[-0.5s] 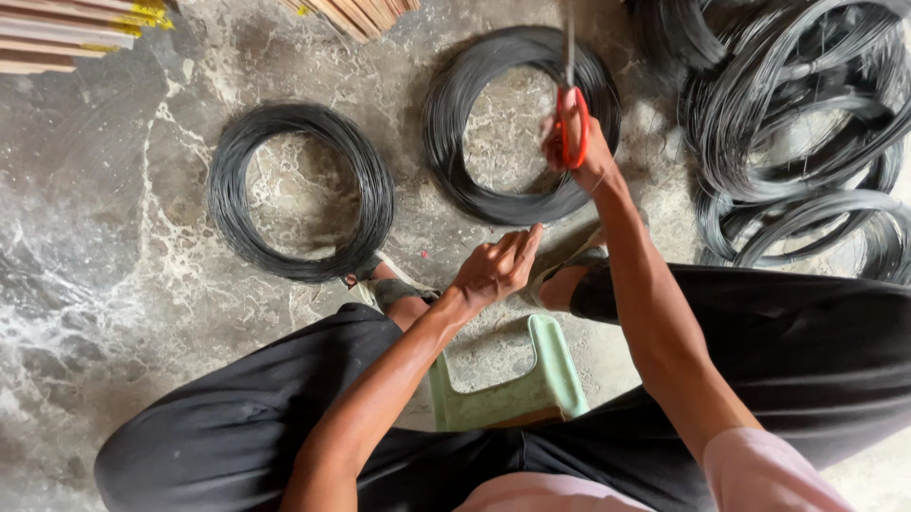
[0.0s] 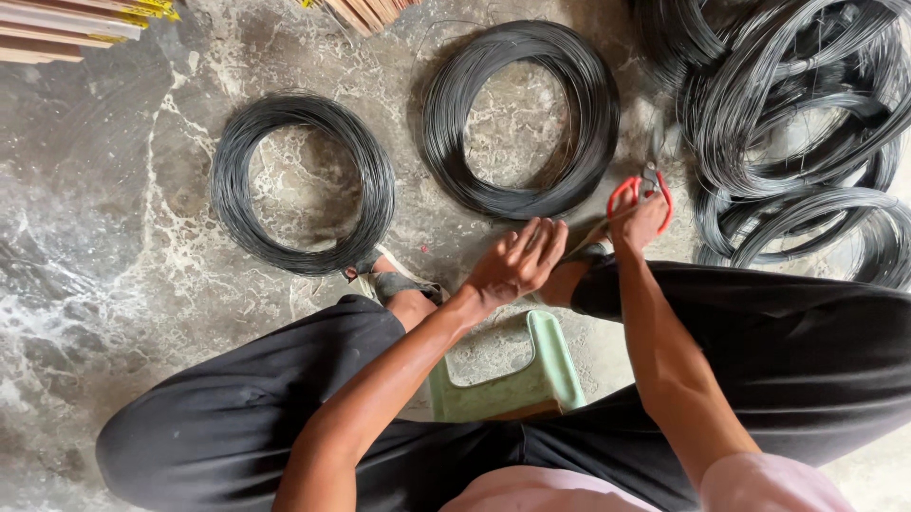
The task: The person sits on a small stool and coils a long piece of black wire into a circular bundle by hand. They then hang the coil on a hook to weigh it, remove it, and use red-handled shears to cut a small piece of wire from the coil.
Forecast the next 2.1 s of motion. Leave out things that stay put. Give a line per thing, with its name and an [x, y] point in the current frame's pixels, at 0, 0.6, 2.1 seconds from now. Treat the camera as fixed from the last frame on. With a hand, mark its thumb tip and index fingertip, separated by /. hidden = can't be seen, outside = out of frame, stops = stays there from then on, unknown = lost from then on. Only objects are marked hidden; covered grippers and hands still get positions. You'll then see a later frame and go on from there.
left hand: [550, 246]/[563, 224] [554, 273]/[567, 251] [322, 234]/[336, 228]
right hand: [618, 188]/[647, 188] [688, 197]/[643, 200] [693, 177]/[682, 184]

